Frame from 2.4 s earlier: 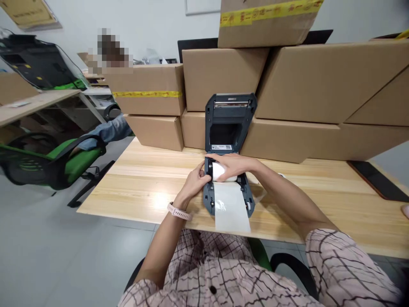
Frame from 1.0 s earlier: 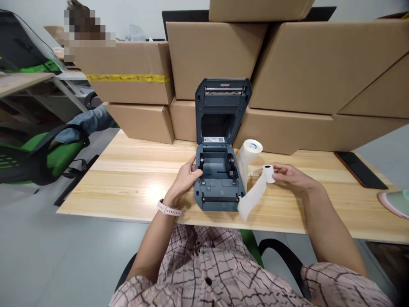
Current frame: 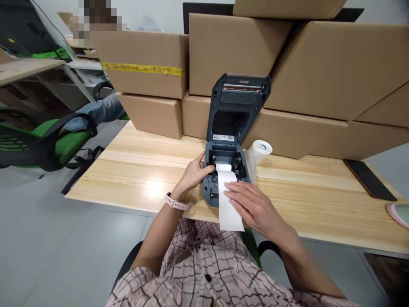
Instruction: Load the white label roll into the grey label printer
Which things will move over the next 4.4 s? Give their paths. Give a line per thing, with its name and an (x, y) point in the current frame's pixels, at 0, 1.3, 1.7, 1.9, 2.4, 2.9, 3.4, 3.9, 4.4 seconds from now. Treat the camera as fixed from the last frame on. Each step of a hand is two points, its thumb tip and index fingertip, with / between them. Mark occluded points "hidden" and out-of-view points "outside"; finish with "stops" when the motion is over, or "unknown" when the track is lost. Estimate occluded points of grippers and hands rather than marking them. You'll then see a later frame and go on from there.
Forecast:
grey label printer's hinged lid: (236, 107) (236, 107) (236, 144) (236, 161) (229, 169) (230, 170) (230, 170) (241, 146) (236, 107)
left hand: (214, 167)/(213, 153) (203, 185)/(212, 166) (211, 208)/(223, 200) (216, 208)/(209, 197) (220, 198)/(229, 185) (222, 217)/(221, 237) (225, 216)/(215, 232) (197, 172)/(196, 169) (218, 168)/(210, 145)
right hand: (232, 202)/(220, 195) (276, 135)/(280, 110) unknown

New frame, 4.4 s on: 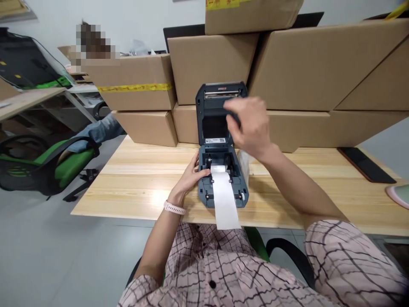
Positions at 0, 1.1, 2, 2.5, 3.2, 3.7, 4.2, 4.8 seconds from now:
large white label roll: (244, 159) (244, 159) (251, 152) (233, 153) (219, 166) stops
small white label roll: (218, 170) (272, 171) stops
left hand: (212, 170)/(204, 149) (205, 170)/(196, 149) (206, 170)/(195, 150) (205, 170)/(196, 148) (204, 172)/(193, 149) (205, 170)/(197, 148) (208, 178)/(207, 158) (226, 207)/(229, 189)
right hand: (225, 121)/(219, 111) (275, 177)/(254, 165) (255, 161)/(246, 144) (241, 166)/(230, 151) (219, 178)/(215, 165) (220, 207)/(207, 190) (219, 216)/(207, 190) (248, 71)/(233, 77)

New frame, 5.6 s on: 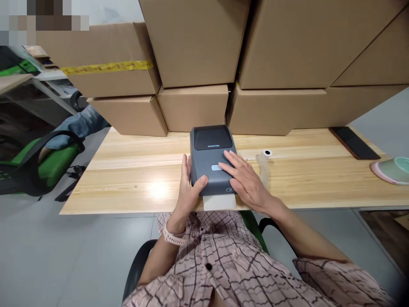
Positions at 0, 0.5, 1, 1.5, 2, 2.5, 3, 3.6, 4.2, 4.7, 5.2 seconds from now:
grey label printer's hinged lid: (214, 159) (214, 160) (214, 160) (214, 160) (214, 160) (213, 104) (209, 94) stops
large white label roll: (211, 152) (211, 152) (211, 152) (211, 152) (211, 152) (211, 152) (211, 152) (257, 134) (245, 137) stops
small white label roll: (267, 155) (267, 155) (267, 155) (267, 155) (267, 155) (267, 155) (267, 155) (267, 155) (267, 155) (247, 152) (209, 157)
left hand: (205, 174)/(185, 153) (197, 194)/(195, 190) (213, 202)/(210, 217) (195, 191)/(189, 174) (193, 192)/(189, 172) (190, 143)/(181, 124) (197, 159)/(195, 140) stops
right hand: (230, 180)/(218, 163) (229, 180)/(218, 167) (225, 182)/(215, 169) (216, 194)/(213, 170) (235, 199)/(237, 163) (228, 106)/(241, 60) (203, 135)/(194, 107) (256, 149)/(237, 103) (269, 137)/(263, 122) (245, 163)/(232, 149) (210, 163)/(201, 159)

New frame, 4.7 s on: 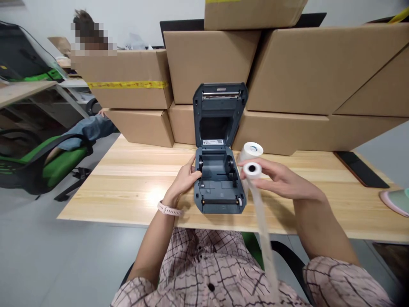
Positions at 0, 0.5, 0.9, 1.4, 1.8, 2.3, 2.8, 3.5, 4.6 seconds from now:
grey label printer's hinged lid: (219, 114) (219, 114) (219, 114) (219, 114) (219, 114) (219, 117) (218, 176) (219, 176) (224, 156)
small white label roll: (252, 171) (213, 172) stops
left hand: (201, 175)/(202, 154) (201, 174)/(201, 154) (205, 173)/(202, 154) (209, 171)/(203, 155) (205, 165)/(201, 154) (197, 177)/(195, 167) (208, 179)/(190, 160) (210, 217)/(209, 238) (194, 178)/(193, 161)
right hand: (250, 183)/(237, 168) (214, 178)/(205, 173) (224, 213)/(214, 206) (225, 232)/(218, 214) (251, 223)/(236, 205) (251, 88)/(232, 86) (239, 194)/(225, 180) (239, 191)/(225, 182) (245, 187)/(255, 151)

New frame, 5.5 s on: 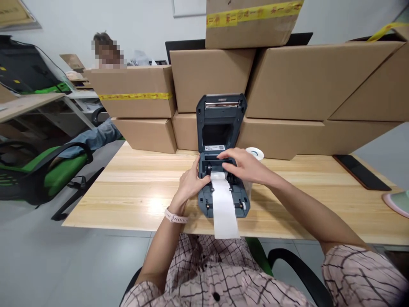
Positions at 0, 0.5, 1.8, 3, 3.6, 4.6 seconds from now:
large white label roll: (253, 158) (253, 158) (261, 152) (219, 172) stops
small white label roll: (218, 177) (215, 180) hidden (268, 181) stops
left hand: (209, 176)/(201, 156) (204, 178)/(201, 156) (207, 177)/(201, 157) (205, 177)/(201, 157) (205, 176)/(202, 158) (214, 205)/(191, 176)
right hand: (226, 163)/(220, 160) (221, 181)/(209, 173) (258, 159)/(241, 146) (220, 205)/(211, 196) (211, 230)/(208, 202) unknown

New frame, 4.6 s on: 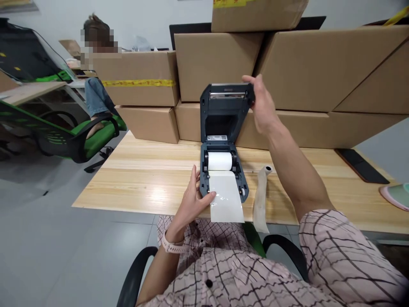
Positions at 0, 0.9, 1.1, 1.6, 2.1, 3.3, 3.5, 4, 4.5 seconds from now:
grey label printer's hinged lid: hidden (223, 167) (224, 167) (224, 167) (224, 167) (224, 111) stops
large white label roll: (220, 161) (220, 161) (220, 161) (220, 161) (220, 161) (220, 161) (219, 161) (248, 151) (251, 149)
left hand: (214, 190)/(193, 164) (212, 179)/(200, 159) (209, 185)/(200, 168) (223, 208)/(219, 221) (204, 197)/(197, 177) (208, 167)/(205, 146) (206, 167)/(204, 149) stops

